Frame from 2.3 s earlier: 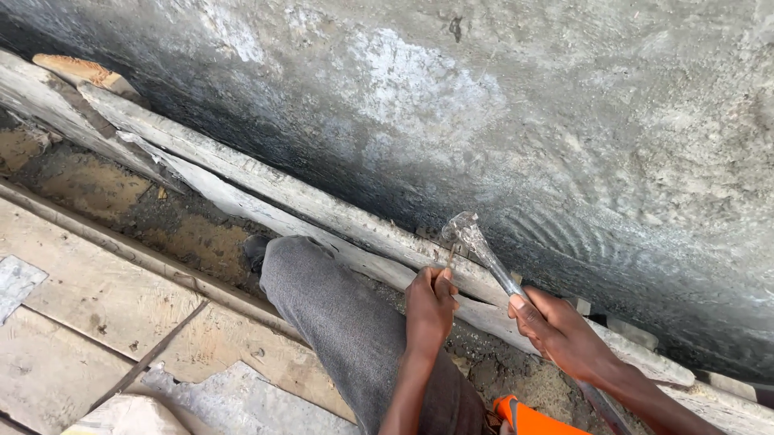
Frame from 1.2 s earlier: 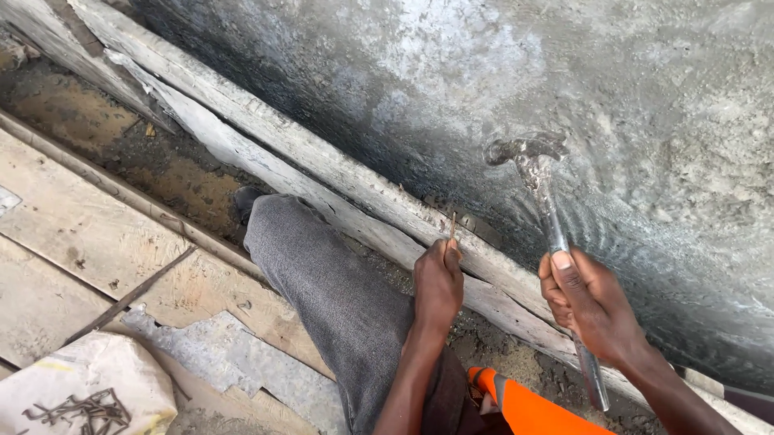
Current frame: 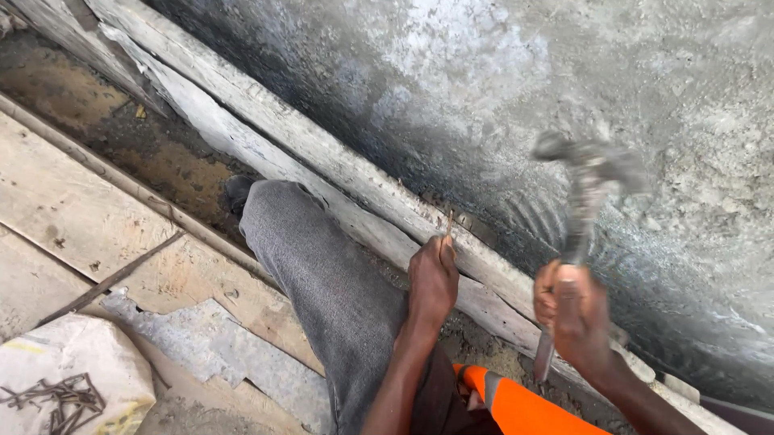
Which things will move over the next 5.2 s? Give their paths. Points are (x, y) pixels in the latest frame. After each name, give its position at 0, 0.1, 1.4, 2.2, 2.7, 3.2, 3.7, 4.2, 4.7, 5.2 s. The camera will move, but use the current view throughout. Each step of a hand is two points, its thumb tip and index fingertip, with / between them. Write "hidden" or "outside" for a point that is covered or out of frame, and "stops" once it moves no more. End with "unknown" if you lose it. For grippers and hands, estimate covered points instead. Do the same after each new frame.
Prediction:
metal claw hammer: (577, 242) (512, 272) (509, 268) (496, 278) (494, 275) (523, 255) (496, 273) (499, 269) (523, 254) (527, 248)
rusty nail: (449, 226) (447, 224) (432, 226) (415, 222) (415, 221) (419, 222) (419, 218) stops
left hand: (444, 245)/(454, 258) (444, 245)/(454, 257) (419, 236)/(424, 256) (399, 228)/(401, 247) (402, 227)/(401, 245) (403, 223)/(406, 242) (406, 216)/(403, 236) (404, 211)/(405, 228) (407, 210)/(408, 226) (411, 216)/(404, 235)
right hand: (553, 278)/(538, 295) (515, 286)/(510, 303) (511, 283)/(507, 306) (505, 283)/(496, 311) (500, 286)/(496, 302) (530, 263)/(521, 298) (504, 283)/(500, 311) (504, 274)/(501, 304) (518, 271)/(516, 304) (520, 264)/(518, 288)

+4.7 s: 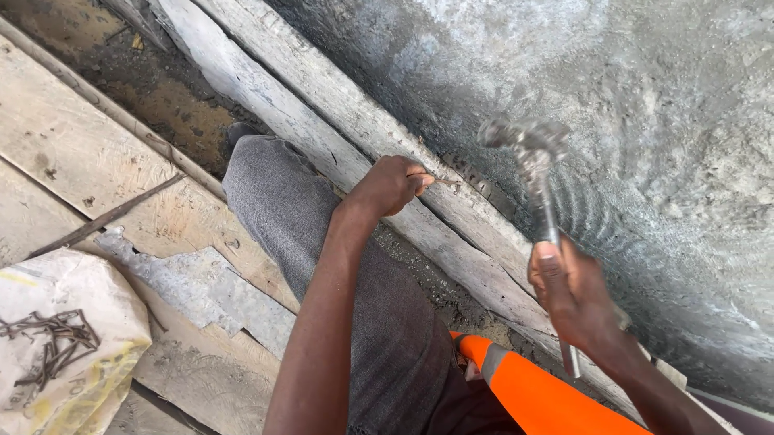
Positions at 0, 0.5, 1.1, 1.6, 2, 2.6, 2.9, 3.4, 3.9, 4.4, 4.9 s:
metal claw hammer: (548, 230) (551, 224) (547, 235) (564, 229) (541, 233) (256, 139) (240, 220) (239, 219) (217, 206) (230, 193) (225, 199)
rusty nail: (440, 179) (440, 179) (442, 177) (440, 178) (443, 176) (102, 183) (178, 189) (173, 197) (163, 195) (166, 196) (159, 192)
left hand: (426, 173)/(424, 190) (431, 179)/(421, 198) (427, 180)/(422, 191) (429, 180)/(428, 193) (437, 177)/(433, 185) (107, 196)/(143, 207) (179, 211)/(184, 209) (168, 212)/(170, 216) stops
right hand: (541, 246)/(532, 279) (543, 239)/(535, 264) (541, 255)/(532, 278) (544, 251)/(534, 268) (538, 242)/(529, 269) (265, 161)/(269, 190) (235, 217)/(243, 241) (235, 217)/(241, 241) (217, 214)/(233, 239) (230, 203)/(242, 229) (230, 209)/(244, 234)

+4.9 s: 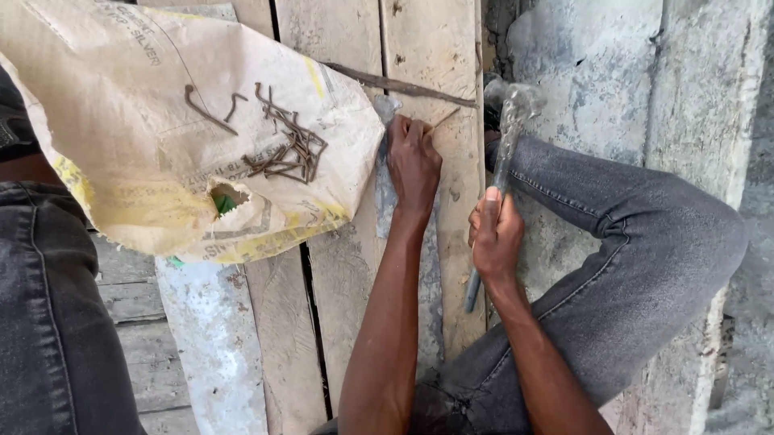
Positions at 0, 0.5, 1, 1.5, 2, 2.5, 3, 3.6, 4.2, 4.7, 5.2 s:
metal claw hammer: (498, 184) (486, 198) (471, 199) (528, 184) (521, 187) (505, 195) (479, 201) (495, 193) (498, 202) (478, 208) (496, 211)
rusty nail: (443, 120) (446, 128) (435, 138) (440, 135) (441, 131) (440, 131) (438, 130) (437, 127) (444, 129) (443, 129) (446, 135)
left hand: (427, 136)/(431, 140) (433, 137)/(432, 142) (434, 142)/(430, 140) (428, 145)/(429, 144) (430, 147)/(428, 145) (429, 142)/(428, 146) (428, 141)/(427, 147) (425, 138)/(425, 146) (433, 148)/(429, 145) (433, 141)/(430, 144) (438, 150)/(433, 147)
right hand: (495, 196)/(480, 221) (488, 194)/(470, 217) (475, 194)/(460, 219) (523, 198)/(495, 213) (515, 198)/(488, 213) (503, 205)/(479, 225) (480, 207)/(465, 231) (493, 203)/(473, 224) (501, 204)/(481, 227) (477, 204)/(465, 229) (501, 208)/(481, 229)

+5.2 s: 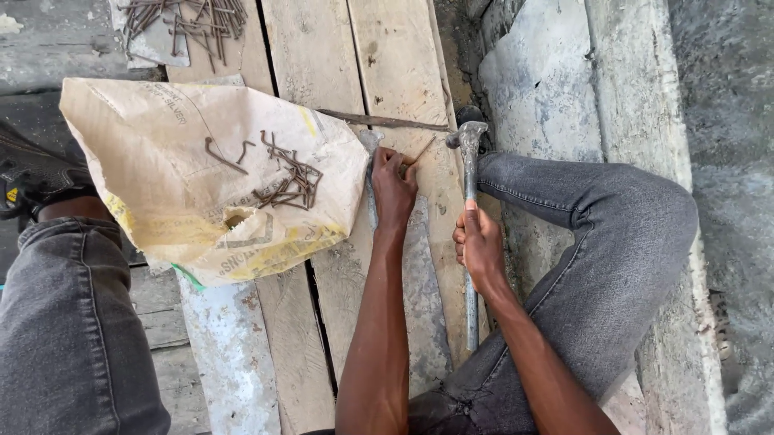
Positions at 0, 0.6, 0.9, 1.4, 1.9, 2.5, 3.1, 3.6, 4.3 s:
metal claw hammer: (470, 208) (453, 205) (483, 206) (453, 201) (472, 201) (450, 205) (455, 212) (441, 217) (435, 218)
rusty nail: (422, 151) (418, 155) (424, 152) (422, 153) (425, 154) (416, 158) (373, 95) outside hidden
left hand: (418, 165)/(412, 163) (417, 164)/(411, 163) (423, 166)/(412, 164) (421, 168)/(411, 169) (424, 170)/(411, 165) (421, 166)/(411, 165) (352, 96)/(348, 100) outside (237, 225)/(241, 213)
right hand: (474, 204)/(461, 226) (453, 204)/(448, 226) (485, 202)/(471, 225) (459, 199)/(449, 224) (475, 198)/(461, 222) (450, 205)/(445, 230) (453, 205)/(443, 226) (436, 213)/(431, 237) (430, 214)/(428, 236)

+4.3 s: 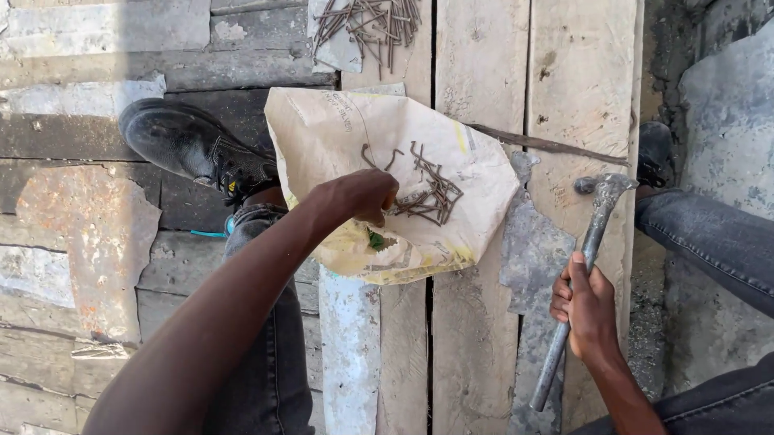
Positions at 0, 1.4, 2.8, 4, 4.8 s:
metal claw hammer: (583, 263) (581, 267) (642, 271) (601, 269) (647, 270)
rusty nail: hidden (423, 186) (607, 212) (575, 201) (582, 197)
left hand: (375, 224)/(380, 213) (419, 202)/(423, 196) (595, 218)/(582, 208) (569, 204)/(563, 205) (568, 203)/(560, 209)
right hand: (578, 258)/(568, 280) (571, 254)/(561, 277) (627, 261)/(608, 291) (605, 269)/(582, 289) (645, 277)/(619, 297)

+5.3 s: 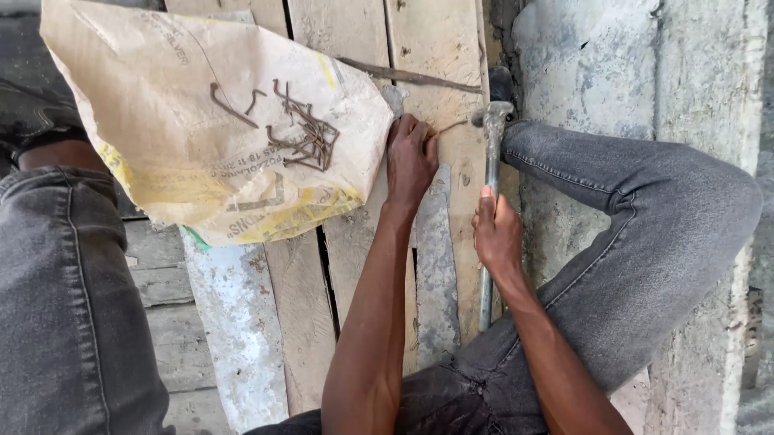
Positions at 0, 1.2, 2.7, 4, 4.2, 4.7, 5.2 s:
metal claw hammer: (491, 191) (553, 161) (505, 186) (485, 187) (467, 202) (486, 188) (494, 192)
right hand: (489, 192)/(479, 217) (533, 180)/(506, 190) (504, 190)/(488, 214) (479, 195)/(470, 222) (465, 205)/(460, 232) (482, 197)/(469, 222) (491, 194)/(477, 219)

